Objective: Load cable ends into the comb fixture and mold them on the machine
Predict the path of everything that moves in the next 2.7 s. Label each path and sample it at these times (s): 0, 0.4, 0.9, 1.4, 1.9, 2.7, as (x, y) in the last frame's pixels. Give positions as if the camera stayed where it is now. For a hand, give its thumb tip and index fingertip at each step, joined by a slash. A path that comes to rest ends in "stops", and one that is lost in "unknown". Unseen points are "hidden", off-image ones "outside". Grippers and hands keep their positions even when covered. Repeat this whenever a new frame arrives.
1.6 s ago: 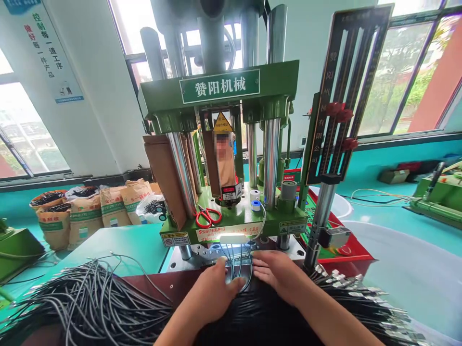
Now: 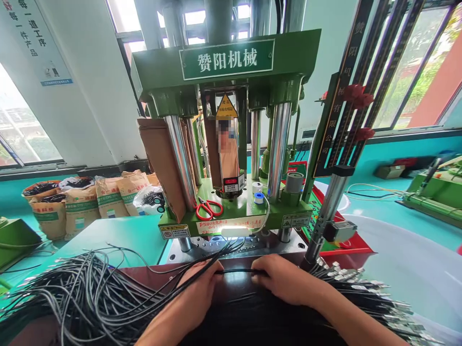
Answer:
large bundle of black cables with metal plugs: (296, 312) (296, 316) (296, 319) (297, 322) (299, 323) (293, 315)
left hand: (221, 277)/(225, 282) (234, 340)/(231, 304) (230, 320)/(228, 304) (232, 339)/(227, 308) (228, 330)/(226, 304) (223, 292)/(218, 296)
right hand: (255, 280)/(256, 283) (265, 285)/(263, 296) (271, 317)/(274, 313) (269, 320)/(267, 313) (272, 330)/(270, 320) (319, 293)/(311, 277)

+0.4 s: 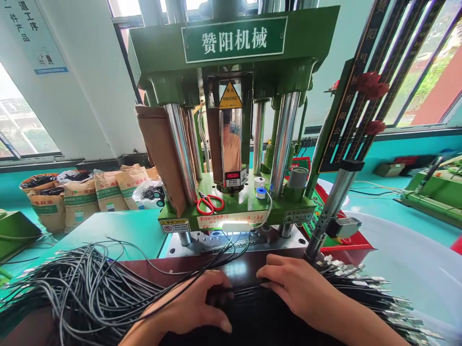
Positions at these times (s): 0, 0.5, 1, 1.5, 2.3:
left hand: (234, 333)/(230, 298) (230, 313)/(228, 298) (232, 333)/(226, 301) (228, 323)/(225, 297) (223, 286)/(218, 290)
right hand: (266, 279)/(263, 290) (271, 310)/(274, 306) (269, 314)/(267, 307) (272, 323)/(269, 314) (320, 287)/(311, 271)

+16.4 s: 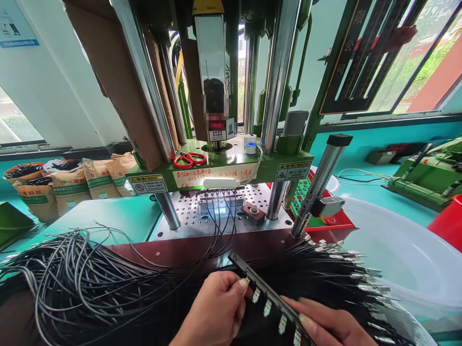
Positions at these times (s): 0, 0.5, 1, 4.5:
metal comb fixture bar: (222, 196) (222, 196) (222, 196) (210, 216)
metal comb fixture bar: (273, 298) (271, 294) (277, 237) (231, 246)
small bunch of black cables: (220, 235) (220, 235) (220, 237) (147, 227)
small bunch of black cables: (260, 327) (259, 326) (267, 278) (239, 275)
left hand: (247, 281)/(250, 298) (244, 279)/(250, 300) (214, 259)/(210, 239) (125, 188)/(127, 195)

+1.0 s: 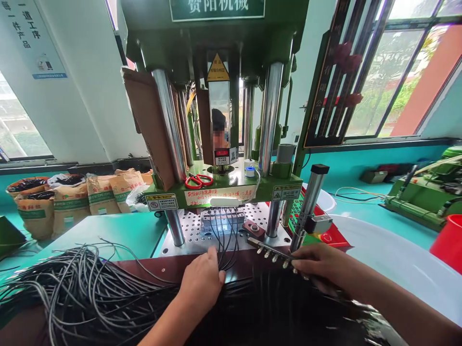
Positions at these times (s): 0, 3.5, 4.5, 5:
metal comb fixture bar: (222, 215) (216, 230) (216, 242) (217, 242)
metal comb fixture bar: (278, 253) (234, 263) stops
small bunch of black cables: (225, 252) (163, 236) hidden hidden
small bunch of black cables: (271, 293) (244, 292) stops
left hand: (221, 273)/(216, 254) (142, 204)/(143, 210) unknown
right hand: (291, 262)/(297, 270) (239, 223)/(242, 231) (240, 243)/(243, 245) (243, 242)/(244, 243)

